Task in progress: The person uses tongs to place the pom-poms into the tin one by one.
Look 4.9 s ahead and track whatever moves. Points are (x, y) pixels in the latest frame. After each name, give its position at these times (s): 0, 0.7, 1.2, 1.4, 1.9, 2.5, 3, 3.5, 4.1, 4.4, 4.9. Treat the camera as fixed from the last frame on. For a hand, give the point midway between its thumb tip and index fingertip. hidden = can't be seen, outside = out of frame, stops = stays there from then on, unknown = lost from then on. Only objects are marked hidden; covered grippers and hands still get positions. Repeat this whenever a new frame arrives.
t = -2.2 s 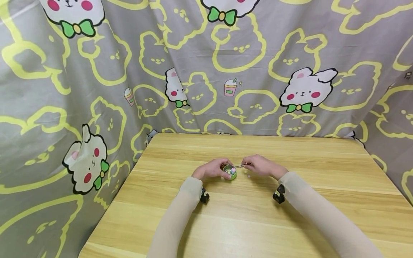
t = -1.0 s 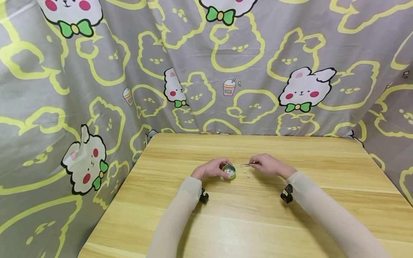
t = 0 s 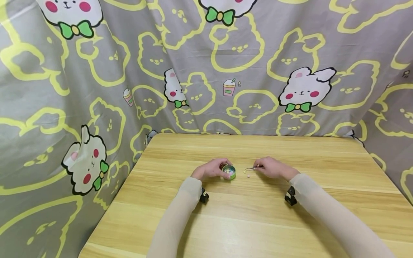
metal tweezers: (254, 168) (253, 169) (253, 169) (253, 168) (255, 165) (257, 162) (255, 161) (250, 161) (244, 161) (241, 161) (240, 164)
small yellow pom-pom: (245, 171) (245, 171) (245, 170) (245, 171) (247, 167) (248, 163) (246, 161) (241, 162) (235, 163) (233, 164) (232, 166)
right hand: (256, 171) (255, 171) (255, 171) (256, 171) (257, 167) (260, 164) (258, 162) (252, 162) (246, 162) (243, 163) (242, 165)

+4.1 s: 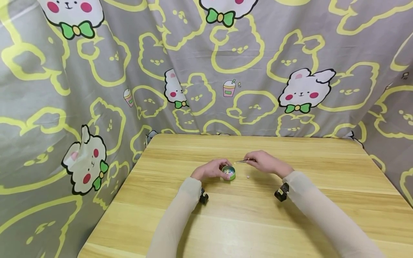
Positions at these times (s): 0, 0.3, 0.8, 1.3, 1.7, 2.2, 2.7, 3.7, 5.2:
metal tweezers: (244, 161) (241, 162) (239, 164) (239, 165) (239, 166) (239, 166) (242, 165) (255, 170) (256, 174)
right hand: (246, 163) (243, 164) (241, 166) (241, 167) (241, 168) (240, 169) (244, 167) (257, 172) (259, 177)

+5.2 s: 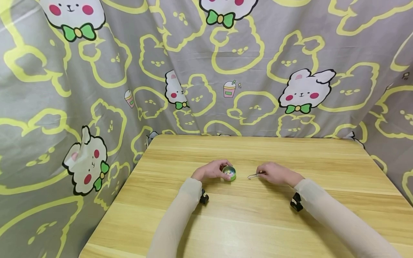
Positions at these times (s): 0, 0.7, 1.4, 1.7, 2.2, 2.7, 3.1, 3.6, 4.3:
metal tweezers: (257, 175) (257, 175) (257, 173) (258, 170) (256, 166) (252, 164) (246, 164) (241, 165) (240, 165)
small pale pink pom-pom: (249, 177) (249, 177) (249, 176) (249, 172) (248, 169) (243, 167) (237, 166) (234, 167) (232, 169)
right hand: (259, 177) (261, 177) (261, 175) (261, 172) (258, 169) (254, 166) (248, 165) (244, 167) (242, 168)

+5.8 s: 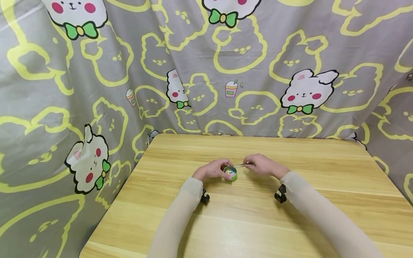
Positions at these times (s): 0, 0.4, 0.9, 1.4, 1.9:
metal tweezers: (242, 165) (251, 163) (264, 164) (261, 168) (257, 171)
right hand: (245, 167) (255, 165) (266, 166) (264, 172) (261, 174)

